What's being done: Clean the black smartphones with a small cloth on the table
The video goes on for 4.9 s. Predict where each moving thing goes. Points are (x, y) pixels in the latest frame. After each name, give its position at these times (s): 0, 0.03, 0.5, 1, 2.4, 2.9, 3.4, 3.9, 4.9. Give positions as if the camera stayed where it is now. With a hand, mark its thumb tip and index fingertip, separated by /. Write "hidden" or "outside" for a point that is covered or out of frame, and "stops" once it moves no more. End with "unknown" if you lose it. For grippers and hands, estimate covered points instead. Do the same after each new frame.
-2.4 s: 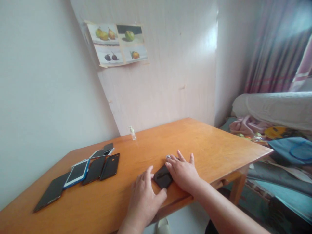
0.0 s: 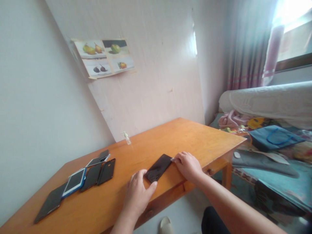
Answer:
black smartphone with white sticker: (158, 168) (158, 168) (158, 169) (157, 170) (149, 169) (150, 168) (152, 168) (154, 170) (154, 172)
small white cleaning cloth: (173, 159) (173, 159) (173, 158) (160, 171) (172, 161) (172, 162) (172, 162) (172, 160) (151, 177)
left hand: (152, 182)/(147, 174) (152, 182)/(147, 172) (153, 183)/(148, 175) (152, 183)/(147, 176) (138, 175)/(141, 178) (149, 174)/(141, 174) (152, 179)/(143, 177) (152, 181)/(145, 178) (153, 187)/(144, 172)
right hand: (176, 159)/(176, 162) (176, 159)/(176, 162) (176, 159)/(177, 161) (162, 172)/(159, 172) (174, 157)/(172, 157) (174, 158)/(172, 159) (173, 159)/(172, 159) (174, 157)/(172, 157) (158, 188)/(153, 179)

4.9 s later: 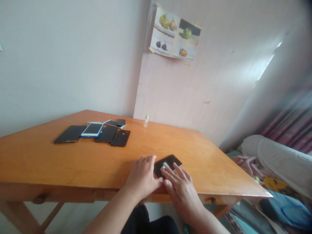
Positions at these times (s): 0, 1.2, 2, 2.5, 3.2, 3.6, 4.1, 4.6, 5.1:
small white cleaning cloth: (163, 168) (165, 161) (166, 155) (167, 158) (177, 160) (174, 165) (178, 162) (175, 162) (159, 165)
left hand: (161, 177)/(157, 159) (159, 178)/(157, 159) (159, 179)/(155, 153) (160, 179)/(158, 163) (160, 178)/(159, 166) (160, 178)/(159, 165) (158, 178)/(159, 166) (156, 178)/(158, 159) (156, 177)/(157, 158)
right hand: (167, 182)/(163, 171) (168, 168)/(164, 163) (165, 161)/(162, 158) (169, 166)/(166, 160) (179, 170)/(175, 163) (177, 176)/(172, 168) (179, 171)/(175, 165) (175, 170)/(172, 165) (164, 172)/(160, 167)

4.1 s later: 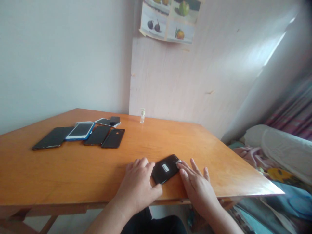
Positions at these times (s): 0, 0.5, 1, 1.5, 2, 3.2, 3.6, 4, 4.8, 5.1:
small white cleaning cloth: (179, 163) (176, 162) (157, 168) (153, 165) (175, 168) (167, 158) (173, 161) (178, 166) (175, 154) (166, 167)
left hand: (156, 184)/(157, 169) (154, 183)/(155, 161) (153, 183)/(154, 160) (153, 180)/(153, 159) (155, 184)/(157, 167) stops
right hand: (180, 174)/(176, 166) (176, 173)/(172, 166) (163, 176)/(158, 169) (156, 174)/(150, 167) (177, 180)/(173, 170) (169, 167)/(166, 161) (176, 172)/(172, 164) (181, 178)/(176, 168) (175, 162)/(172, 156) (171, 178)/(165, 168)

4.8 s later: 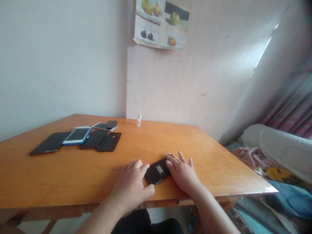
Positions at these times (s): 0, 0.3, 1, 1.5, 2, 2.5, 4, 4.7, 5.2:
black smartphone with white sticker: (160, 170) (159, 171) (159, 147) stops
small white cleaning cloth: (169, 155) (160, 168) (168, 141) (164, 139) (164, 138) (164, 139) (172, 145) stops
left hand: (149, 185)/(151, 169) (149, 186)/(152, 170) (152, 154)/(152, 140) (152, 154)/(150, 139) (152, 154)/(150, 138) (153, 153)/(151, 141) (153, 153)/(153, 144) stops
right hand: (169, 163)/(166, 158) (163, 179)/(159, 170) (168, 144)/(166, 142) (163, 143)/(161, 142) (162, 143)/(161, 140) (163, 144)/(162, 141) (174, 145)/(172, 146) stops

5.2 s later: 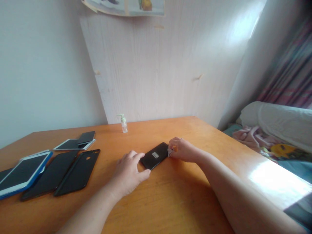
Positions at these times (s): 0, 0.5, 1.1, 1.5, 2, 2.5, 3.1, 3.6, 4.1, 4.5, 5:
black smartphone with white sticker: (156, 156) (154, 157) (155, 156) (155, 156) (156, 157) (162, 164) (162, 165) (163, 164) (162, 164) (159, 167) (159, 163)
small white cleaning cloth: (170, 151) (160, 155) (168, 148) (168, 148) (170, 145) (165, 150) (159, 154) (165, 150) (171, 147) (167, 149) (167, 144)
left hand: (147, 170)/(145, 157) (147, 170)/(145, 157) (147, 170)/(145, 157) (147, 170)/(145, 157) (150, 172)/(147, 161) (158, 179)/(154, 160) (158, 180)/(157, 165) (158, 179)/(156, 164) (160, 180)/(155, 168) (161, 184)/(150, 172) (152, 181)/(148, 163)
right hand: (172, 154)/(171, 153) (163, 158)/(163, 156) (168, 150)/(169, 152) (169, 149)/(171, 151) (171, 147)/(172, 148) (166, 151)/(167, 153) (161, 153)/(162, 157) (166, 153)/(167, 155) (172, 146)/(175, 149) (170, 150)/(171, 152) (167, 144)/(169, 146)

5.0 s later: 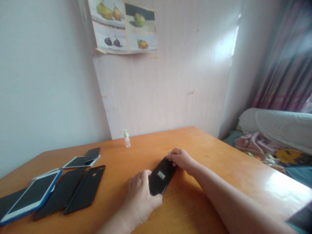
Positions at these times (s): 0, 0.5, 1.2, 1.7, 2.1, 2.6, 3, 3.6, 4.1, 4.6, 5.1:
black smartphone with white sticker: (162, 175) (158, 168) (161, 167) (162, 167) (159, 169) (159, 169) (160, 166) stops
small white cleaning cloth: (169, 157) (169, 152) (171, 149) (170, 148) (162, 157) (161, 157) (156, 161) (158, 160) (164, 153) (164, 153) (171, 147)
left hand: (155, 195)/(151, 176) (150, 182)/(150, 169) (155, 178)/(153, 181) stops
right hand: (168, 156)/(170, 159) (169, 148)/(171, 152) (169, 150)/(171, 151) (171, 146)/(172, 148) (163, 157)/(164, 158) (162, 158)/(163, 160) (157, 165)/(159, 165) (159, 163)/(161, 164) (163, 155)/(166, 158) (164, 154)/(167, 157) (170, 148)/(170, 151)

